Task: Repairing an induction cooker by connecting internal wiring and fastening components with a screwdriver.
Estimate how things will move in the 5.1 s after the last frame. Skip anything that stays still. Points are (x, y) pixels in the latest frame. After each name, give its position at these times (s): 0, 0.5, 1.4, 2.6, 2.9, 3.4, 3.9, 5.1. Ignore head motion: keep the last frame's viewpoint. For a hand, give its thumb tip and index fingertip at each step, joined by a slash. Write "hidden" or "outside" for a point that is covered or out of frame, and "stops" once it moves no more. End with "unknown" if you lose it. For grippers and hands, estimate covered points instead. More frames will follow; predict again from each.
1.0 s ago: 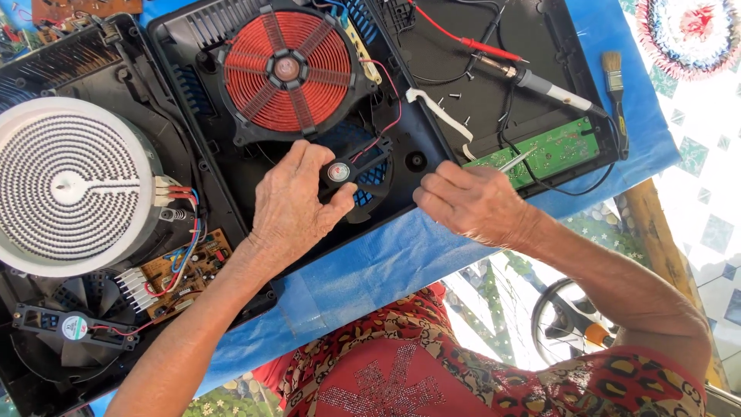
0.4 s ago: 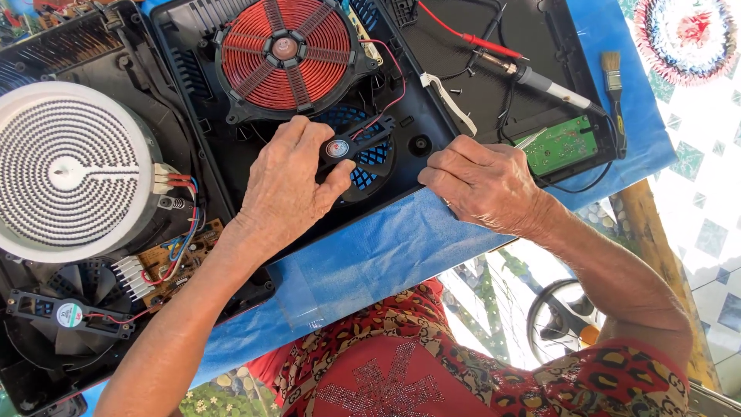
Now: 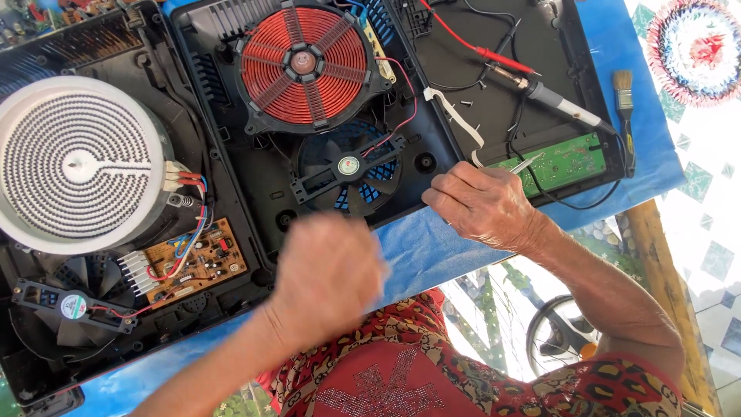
black induction cooker base with copper coil: (318, 104) (316, 113) (327, 118) stops
metal tweezers: (521, 166) (520, 168) (513, 174) (463, 252) (429, 255) (537, 137) (538, 107) (386, 210)
small silver screw: hidden hidden hidden (401, 240) (386, 233) (498, 123) (492, 128) (492, 128)
left hand: (384, 255)/(373, 230) (392, 229)/(405, 209) (408, 245)/(409, 241) (403, 246)/(402, 239) (387, 236)/(379, 222) (387, 255)/(395, 236) (294, 288)/(285, 270) (258, 311)/(246, 310)
right hand: (434, 186)/(432, 195) (434, 191)/(434, 201) (435, 192)/(432, 200) (416, 231)/(411, 229) (396, 236)/(398, 227) (502, 136)/(502, 134) (521, 109)/(518, 101) (324, 262)/(332, 259)

